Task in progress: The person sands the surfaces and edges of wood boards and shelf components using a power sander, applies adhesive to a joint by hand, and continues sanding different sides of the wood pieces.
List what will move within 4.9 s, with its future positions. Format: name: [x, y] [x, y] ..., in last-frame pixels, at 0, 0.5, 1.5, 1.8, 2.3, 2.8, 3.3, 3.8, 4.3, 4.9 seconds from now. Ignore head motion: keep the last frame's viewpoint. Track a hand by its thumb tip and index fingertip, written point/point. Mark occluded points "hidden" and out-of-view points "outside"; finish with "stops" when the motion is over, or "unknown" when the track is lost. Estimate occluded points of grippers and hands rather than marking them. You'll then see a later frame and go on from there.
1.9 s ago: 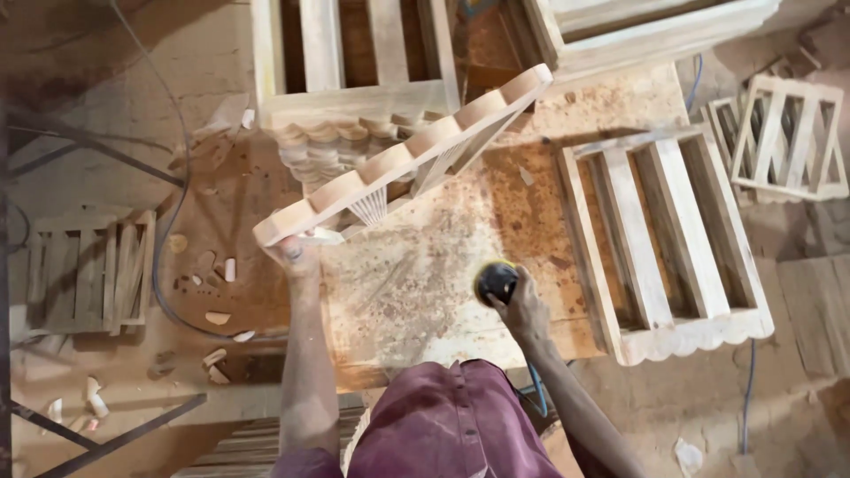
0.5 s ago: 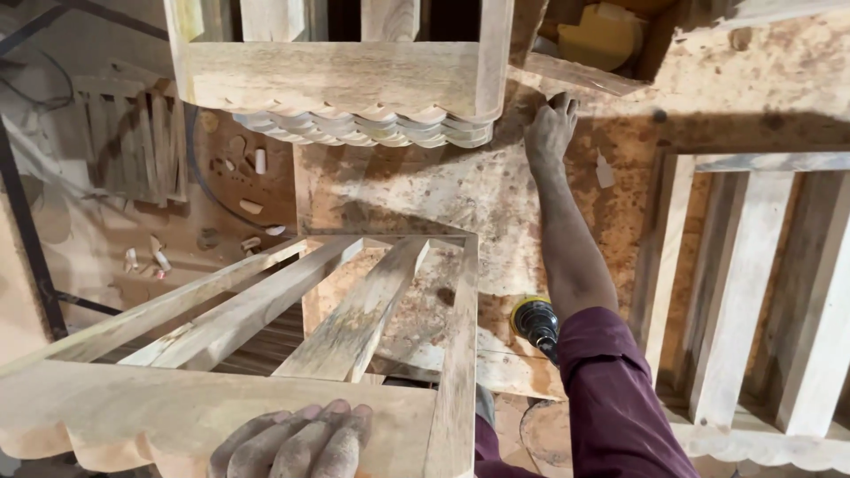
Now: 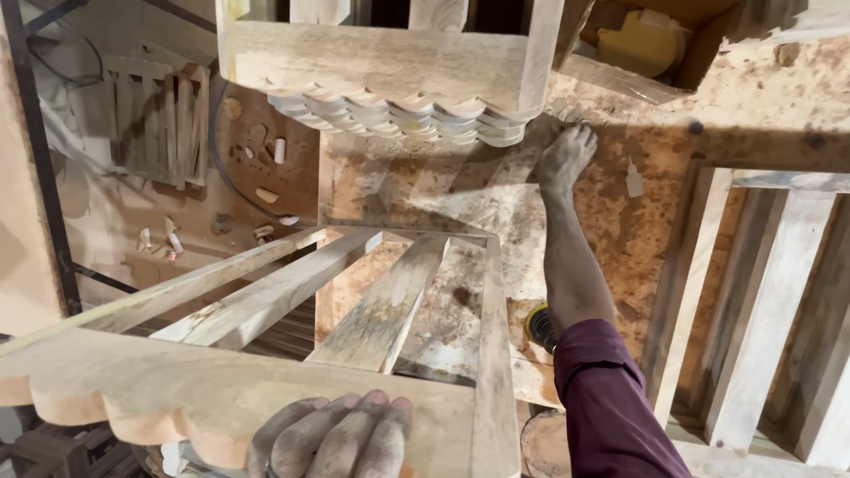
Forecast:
slatted wooden shelf panel with scalloped edge: [305, 332] [180, 431] outside [133, 465] [166, 464] outside [188, 400] [203, 386] [204, 380] [192, 383]
small white glue bottle: [634, 181] [634, 181] [634, 181] [634, 181] [634, 181] [634, 181] outside outside outside outside
left hand: [398, 414]/[397, 407] outside/[355, 446] outside outside outside/[332, 473] outside outside/[361, 424] outside/[357, 443] outside/[358, 432] outside/[350, 427]
right hand: [564, 131]/[573, 125] outside/[537, 464] outside outside [627, 259]/[641, 247] [634, 191]/[640, 178] outside outside outside outside

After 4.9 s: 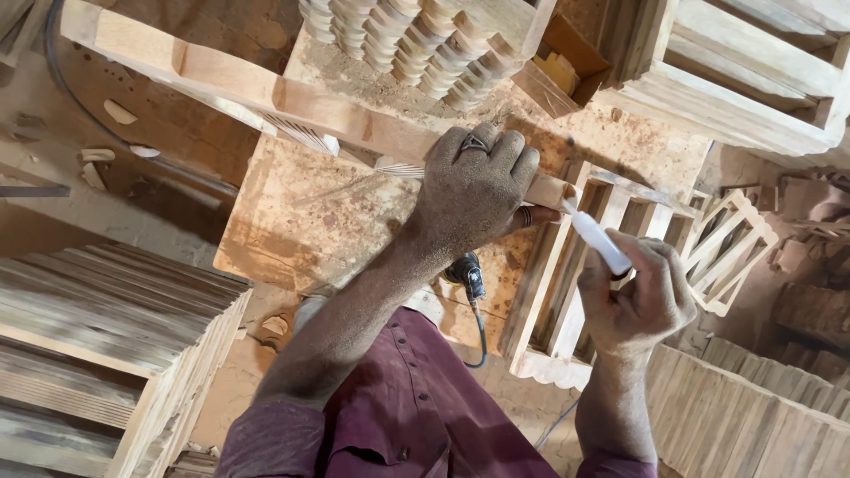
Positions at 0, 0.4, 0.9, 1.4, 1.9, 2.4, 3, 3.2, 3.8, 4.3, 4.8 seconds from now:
slatted wooden shelf panel with scalloped edge: [325, 122] [342, 114] [343, 98] [359, 112] [374, 126] [363, 119] [361, 136] [369, 130] [383, 128] [376, 108] [324, 172]
black and yellow power sander: [465, 271] [465, 271] [465, 271] [475, 275] [625, 256] [676, 262] [679, 247] [689, 227] [715, 230] [512, 327] [485, 314]
small white glue bottle: [599, 243] [646, 212] [531, 190] [533, 217] stops
left hand: [564, 225]/[518, 151] [555, 222]/[518, 160] [512, 189]/[510, 141] [515, 205]/[500, 132] [532, 188]/[486, 142] [534, 155]/[505, 150] [515, 146]/[509, 142] [531, 153]/[503, 137] [532, 163]/[511, 147] [495, 107]/[449, 96] [426, 188]/[414, 182]
right hand: [597, 241]/[617, 237] [632, 230]/[638, 225] [526, 180]/[523, 178] [451, 273]/[477, 261] [594, 252]/[651, 240] [653, 219]/[711, 195] [665, 186]/[708, 169] [686, 184]/[712, 175] [671, 193]/[715, 179] [488, 309]/[532, 301] [451, 314]/[483, 308]

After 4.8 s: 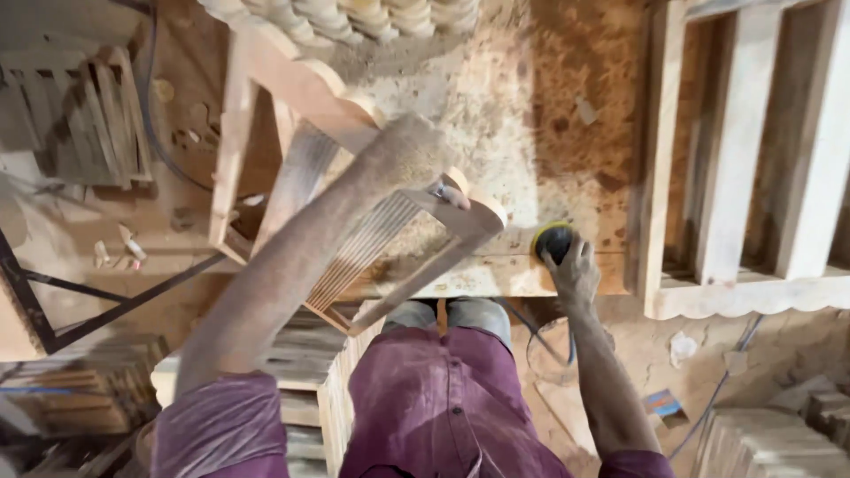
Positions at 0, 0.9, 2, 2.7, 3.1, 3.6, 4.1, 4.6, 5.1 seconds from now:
slatted wooden shelf panel with scalloped edge: [343, 193] [348, 209] [372, 219] [372, 219] [372, 219] [372, 219] [366, 240] [351, 265] [353, 258]
black and yellow power sander: [556, 246] [552, 138] [552, 138] [572, 170] [575, 165] [572, 175] [507, 168] [409, 188] [417, 177]
small white glue bottle: [586, 112] [586, 112] [463, 223] [474, 215] [472, 219] [464, 227] [440, 263] [460, 274] [464, 272]
left hand: [430, 157]/[414, 159] [434, 175]/[433, 171] [463, 244]/[454, 244] [473, 233]/[465, 234] [470, 240]/[462, 238] [466, 242]/[459, 240] [444, 260]/[435, 257] stops
right hand: [542, 254]/[575, 233] [565, 165]/[578, 140] [587, 246]/[618, 233] [580, 261]/[610, 234] [589, 259]/[616, 230] [593, 259]/[625, 232] [567, 236]/[578, 209] [475, 219]/[482, 204] [476, 197]/[489, 187]

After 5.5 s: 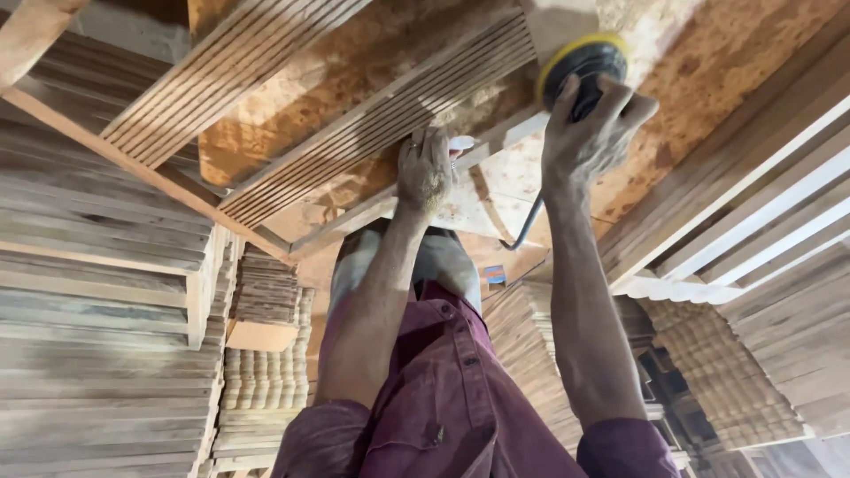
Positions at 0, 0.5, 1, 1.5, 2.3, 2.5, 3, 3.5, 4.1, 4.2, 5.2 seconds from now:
slatted wooden shelf panel with scalloped edge: [312, 86] [312, 93] [311, 89] [331, 92] [313, 45] [313, 45] [289, 48] [286, 37] [272, 23] [268, 37] outside
black and yellow power sander: [584, 77] [598, 86] [620, 30] [643, 162] [642, 151] [647, 143] [592, 81] [577, 46] [587, 99] [593, 124] [699, 151]
small white glue bottle: [460, 143] [460, 144] [461, 140] [463, 157] [556, 81] [554, 75] [481, 69] [428, 50] [413, 31] [409, 36] [474, 139]
left hand: [457, 147]/[444, 131] [457, 145]/[447, 134] [456, 147]/[446, 132] [461, 160]/[455, 145] [552, 93]/[538, 88] [554, 89]/[540, 76] [487, 72]/[467, 49] [429, 53]/[420, 33] [420, 35]/[403, 4] [416, 40]/[398, 11] outside
right hand: [574, 77]/[608, 84] [599, 78]/[638, 82] [618, 26]/[668, 10] [636, 156]/[695, 160] [619, 168]/[679, 166] [622, 156]/[686, 150] [579, 95]/[611, 83] [569, 55]/[588, 48] [571, 107]/[594, 102] [576, 124]/[602, 119] [480, 143]/[463, 131]

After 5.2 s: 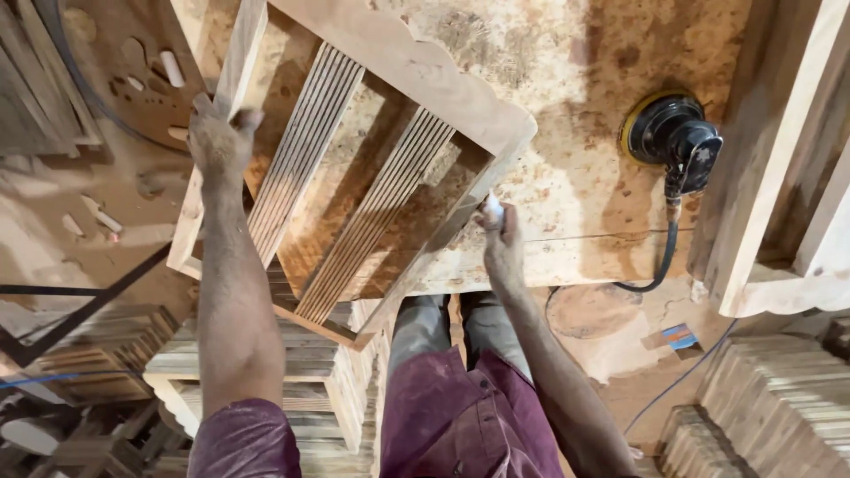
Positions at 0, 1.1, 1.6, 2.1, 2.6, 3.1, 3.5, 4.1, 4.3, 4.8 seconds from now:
slatted wooden shelf panel with scalloped edge: [343, 179] [374, 182] [448, 232] [445, 206] [440, 209] [428, 216] [408, 213] [406, 225] [410, 229] [401, 230]
black and yellow power sander: [672, 135] [672, 135] [672, 135] [672, 135] [672, 135] [694, 114] [704, 138] [475, 186] [510, 153] [496, 144]
small white glue bottle: [493, 208] [535, 194] hidden hidden hidden hidden hidden hidden hidden [736, 45]
left hand: [254, 111]/[205, 101] [316, 309]/[243, 295] [392, 340]/[328, 318] [391, 331]/[322, 306] [394, 330]/[324, 313] [395, 337]/[332, 334] [401, 339]/[335, 345] [417, 348]/[357, 345] [420, 356]/[356, 345] [413, 350]/[354, 351]
right hand: [492, 211]/[487, 204] [513, 182]/[513, 182] [480, 172]/[481, 165] [481, 178]/[483, 168] [479, 186]/[483, 174] [655, 102]/[709, 81] [674, 146]/[746, 129] [444, 196]/[489, 173] [467, 164]/[515, 146] [468, 148]/[517, 127]

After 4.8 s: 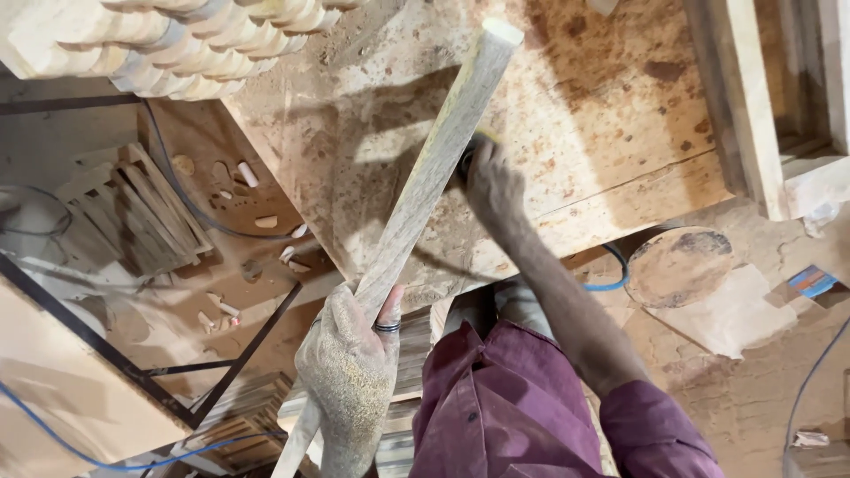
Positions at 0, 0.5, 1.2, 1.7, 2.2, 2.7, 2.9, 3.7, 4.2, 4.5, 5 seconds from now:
slatted wooden shelf panel with scalloped edge: [405, 232] [402, 250] [355, 330] outside outside [349, 306] [356, 191] outside outside outside outside
black and yellow power sander: [477, 155] [462, 203] [590, 153] [597, 135] stops
left hand: [398, 288]/[354, 296] [402, 290]/[357, 296] [322, 459]/[284, 459] outside outside outside [293, 426]/[288, 386] outside outside [129, 135]/[133, 134] [441, 242]/[436, 236]
right hand: [453, 164]/[488, 136] [446, 215]/[470, 185] [608, 155]/[623, 104] outside unknown

